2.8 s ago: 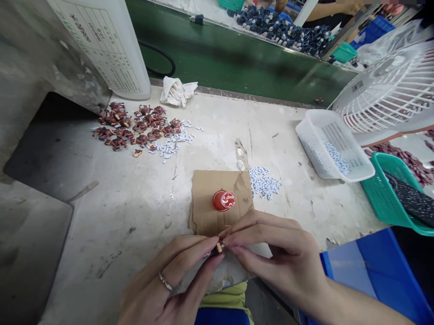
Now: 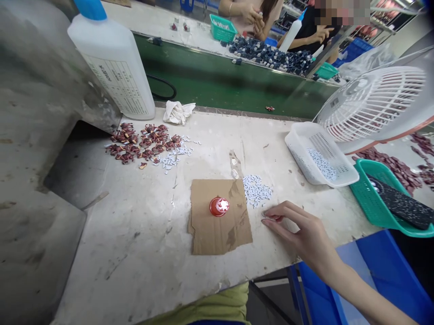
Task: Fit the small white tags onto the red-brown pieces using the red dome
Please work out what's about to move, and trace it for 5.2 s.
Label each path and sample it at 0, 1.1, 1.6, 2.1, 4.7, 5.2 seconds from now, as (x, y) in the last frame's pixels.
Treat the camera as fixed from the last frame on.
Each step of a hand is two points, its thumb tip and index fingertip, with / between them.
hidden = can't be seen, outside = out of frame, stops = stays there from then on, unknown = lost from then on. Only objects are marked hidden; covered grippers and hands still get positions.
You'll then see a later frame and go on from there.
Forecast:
small white tag: (262, 216) (227, 204) (230, 205) (216, 247) hidden hidden
small white tag: hidden hidden hidden hidden (263, 212) (228, 204)
right hand: (268, 218)/(267, 218) (239, 208)/(229, 207) (241, 211)/(232, 209) (226, 253)/(216, 251) (271, 217)/(264, 217) (239, 208)/(229, 206)

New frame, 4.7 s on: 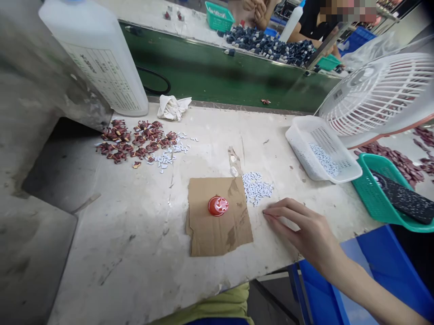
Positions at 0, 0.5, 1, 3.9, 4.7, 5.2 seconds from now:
small white tag: (263, 211) (226, 204) (229, 205) hidden hidden hidden
right hand: (271, 216)/(264, 216) (238, 208)/(228, 206) (239, 208)/(232, 207) (268, 216)/(253, 210) (273, 216)/(253, 212) (254, 210)/(250, 212)

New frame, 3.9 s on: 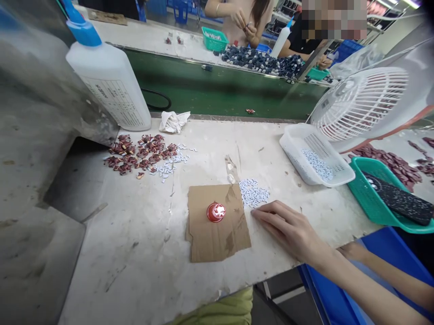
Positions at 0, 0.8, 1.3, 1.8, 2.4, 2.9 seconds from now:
small white tag: hidden (251, 215) (244, 214) (223, 211) (219, 250) (207, 254)
right hand: (265, 221)/(251, 215) (270, 221)/(251, 217) (251, 215)/(247, 217) (232, 213)/(225, 215) (227, 247)/(218, 249) (216, 259)/(206, 258)

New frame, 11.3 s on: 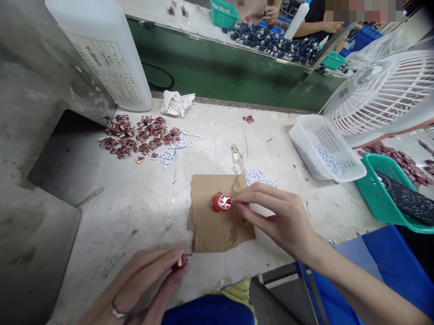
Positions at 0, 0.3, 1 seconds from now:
small white tag: (230, 200) (231, 201) (221, 241)
right hand: (242, 205)/(231, 204) (243, 205)/(232, 204) (230, 245)/(220, 245)

